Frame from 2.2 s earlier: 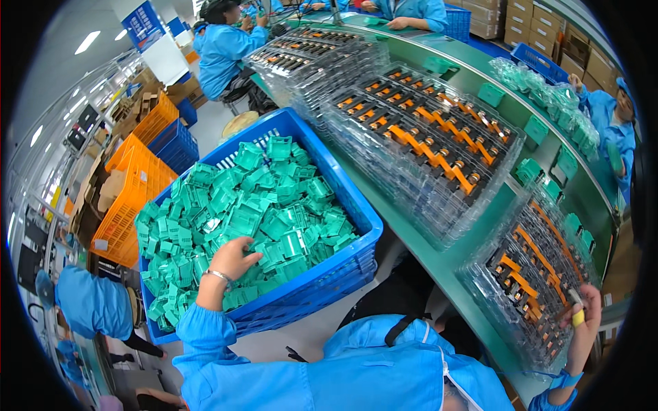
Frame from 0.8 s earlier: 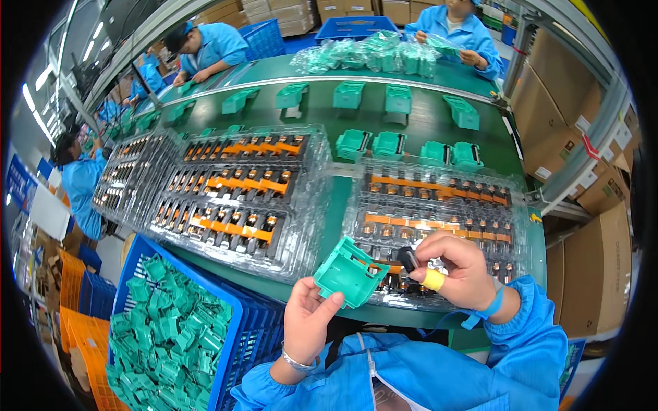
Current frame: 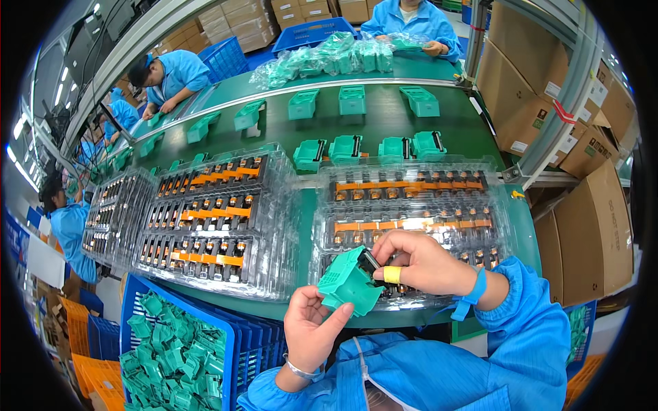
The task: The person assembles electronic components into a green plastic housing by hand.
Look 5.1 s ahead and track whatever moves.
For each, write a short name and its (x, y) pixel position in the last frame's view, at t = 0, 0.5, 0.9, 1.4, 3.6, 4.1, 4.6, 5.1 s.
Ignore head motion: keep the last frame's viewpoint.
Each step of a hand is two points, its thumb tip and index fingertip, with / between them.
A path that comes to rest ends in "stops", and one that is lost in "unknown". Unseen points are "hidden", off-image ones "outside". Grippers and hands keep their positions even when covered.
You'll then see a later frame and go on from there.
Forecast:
green plastic housing: (349, 282) (374, 276) (468, 124) (457, 149) (458, 137) stops
green plastic housing: hidden hidden hidden hidden hidden (369, 270) (364, 234) (365, 244)
black component with orange ribbon: (369, 263) (390, 260) (485, 122) (468, 146) (468, 137) stops
black component with orange ribbon: hidden hidden hidden hidden (428, 239) (411, 250) (418, 207) (414, 217)
left hand: (348, 307)/(328, 290) (357, 301)/(340, 287) (326, 318)/(305, 289) (223, 347)/(215, 339) unknown
right hand: (378, 274)/(375, 262) (382, 277)/(384, 264) (477, 133)/(480, 128) (461, 149)/(468, 152) (434, 246)/(422, 240) (409, 248)/(395, 254) (417, 225)/(413, 214) (412, 239)/(419, 227)

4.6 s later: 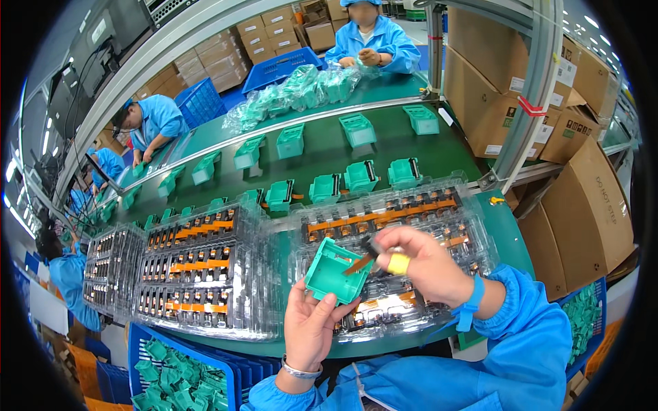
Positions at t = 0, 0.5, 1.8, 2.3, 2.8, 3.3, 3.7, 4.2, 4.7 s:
green plastic housing: (337, 271) (340, 280) (354, 292) (382, 286) (434, 157) (425, 169) (390, 181) stops
green plastic housing: hidden hidden hidden hidden hidden hidden hidden (146, 398) (148, 366)
black component with orange ribbon: (371, 249) (368, 259) (372, 277) (407, 264) (447, 152) (435, 164) (396, 175) stops
black component with orange ribbon: hidden hidden hidden hidden hidden hidden (350, 322) (368, 313) (390, 252)
left hand: (333, 295)/(323, 273) (343, 307)/(315, 281) (354, 316)/(332, 285) (337, 330)/(311, 302) (261, 370)/(245, 355) (224, 387)/(209, 377) (228, 382)/(212, 372) outside (161, 366)/(151, 370)
right hand: (380, 261)/(376, 250) (377, 274)/(383, 262) (373, 290)/(374, 277) (415, 293)/(410, 286) (443, 150)/(450, 151) (433, 158)/(443, 157) (373, 326)/(359, 313) (372, 328)/(371, 308) (389, 256)/(391, 237)

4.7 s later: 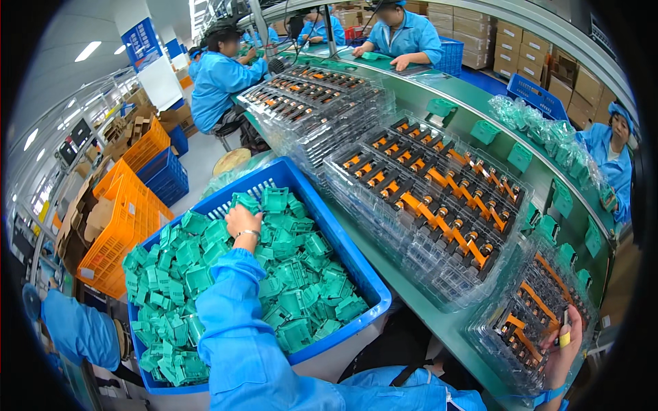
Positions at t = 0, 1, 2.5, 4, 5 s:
green plastic housing: (245, 203) (386, 302) (524, 315) (605, 277) (585, 280)
black component with orange ribbon: (565, 321) (564, 321) (576, 316) (613, 284) hidden
left hand: (259, 215)/(242, 208) (362, 322)/(373, 313) (518, 339)/(520, 319) (505, 334)/(510, 315) (372, 310)/(371, 297)
right hand: (568, 323)/(570, 312) (566, 324)/(557, 319) (558, 330)/(566, 320) (613, 285)/(613, 289) (511, 359)/(514, 335)

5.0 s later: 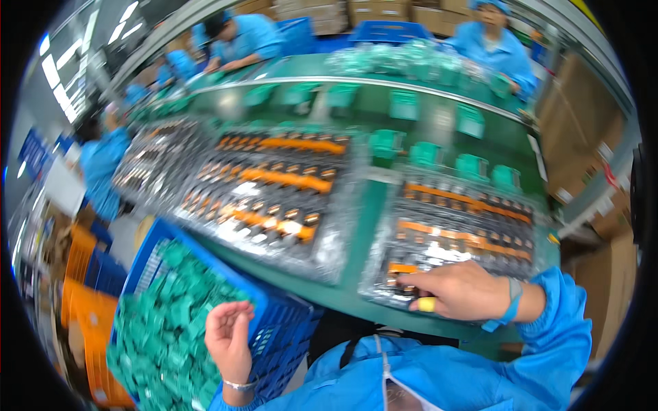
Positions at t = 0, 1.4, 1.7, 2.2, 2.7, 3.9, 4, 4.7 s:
green plastic housing: hidden (167, 258) (161, 289) (393, 266) (406, 269) (521, 173) (516, 178) (500, 173)
black component with orange ribbon: (408, 285) (465, 231) (465, 235) (461, 252) (440, 252) (536, 170) (529, 176) hidden
left hand: (242, 314)/(235, 304) (158, 258)/(164, 262) (144, 304)/(156, 286) (392, 289)/(374, 268) (407, 288)/(391, 268) (332, 302)/(322, 279) (287, 308)/(273, 289) (219, 310)/(211, 298)
right hand: (415, 309)/(409, 282) (475, 236)/(470, 229) (469, 240)/(468, 231) (460, 271)/(465, 253) (442, 267)/(445, 256) (533, 169)/(536, 171) (525, 175)/(530, 178) (445, 292)/(432, 264)

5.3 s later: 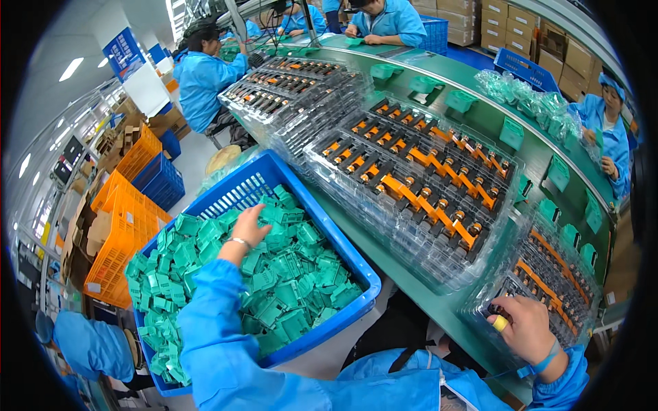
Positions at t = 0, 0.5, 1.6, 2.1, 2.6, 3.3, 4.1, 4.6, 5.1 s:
green plastic housing: hidden hidden (257, 236) (464, 332) (511, 294) (517, 301) (538, 322) (612, 266) (584, 264)
black component with orange ribbon: (498, 311) (495, 309) (537, 288) (573, 282) (557, 295) (545, 299) (580, 308) (614, 272) (588, 267)
clear plastic tray: (537, 293) (537, 293) (537, 293) (537, 293) (537, 293) (537, 293) (537, 293) (537, 293) (525, 304)
left hand: (269, 227)/(262, 206) (273, 226)/(267, 219) (251, 237)/(247, 233) (478, 347)/(482, 317) (519, 313)/(513, 291) (522, 320)/(521, 296) (516, 323)/(532, 292) (499, 314)/(513, 296) (470, 309)/(469, 283)
right hand: (489, 322)/(499, 306) (486, 319)/(497, 308) (545, 299)/(542, 277) (574, 288)/(573, 283) (555, 309)/(560, 305) (544, 306)/(545, 299) (570, 328)/(580, 328) (612, 273)/(613, 276) (587, 267)/(588, 275)

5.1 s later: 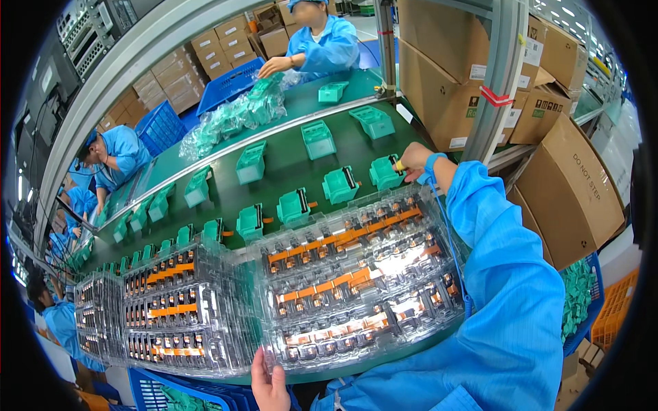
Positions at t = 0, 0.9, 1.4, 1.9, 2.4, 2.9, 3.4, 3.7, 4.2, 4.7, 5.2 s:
green plastic housing: (387, 173) (366, 175) (353, 177) stops
black component with orange ribbon: (397, 165) hidden hidden hidden hidden hidden hidden hidden hidden hidden (366, 203)
black component with orange ribbon: hidden hidden hidden hidden hidden hidden (443, 292) (461, 271) (449, 241) (387, 296) (367, 273)
clear plastic tray: (358, 279) (355, 247) (522, 298) (473, 296) (473, 296) (473, 296) (473, 296) (473, 296) (473, 296) (473, 296) hidden
left hand: (278, 368)/(262, 350) (267, 367)/(234, 335) (518, 366)/(527, 311) (412, 337)/(414, 316) (327, 350)/(318, 334) (329, 352)/(324, 338) outside outside outside (137, 410)/(134, 404) (176, 388)/(179, 374)
right hand: (395, 168)/(405, 169) (497, 267)/(500, 224) (523, 375)/(530, 362) (481, 355)/(493, 351) (476, 324)/(486, 327) (506, 315)/(509, 311) (467, 289)/(450, 292) (477, 263)/(462, 275) (446, 243)/(444, 226) (377, 312)/(391, 307) (364, 286)/(361, 286)

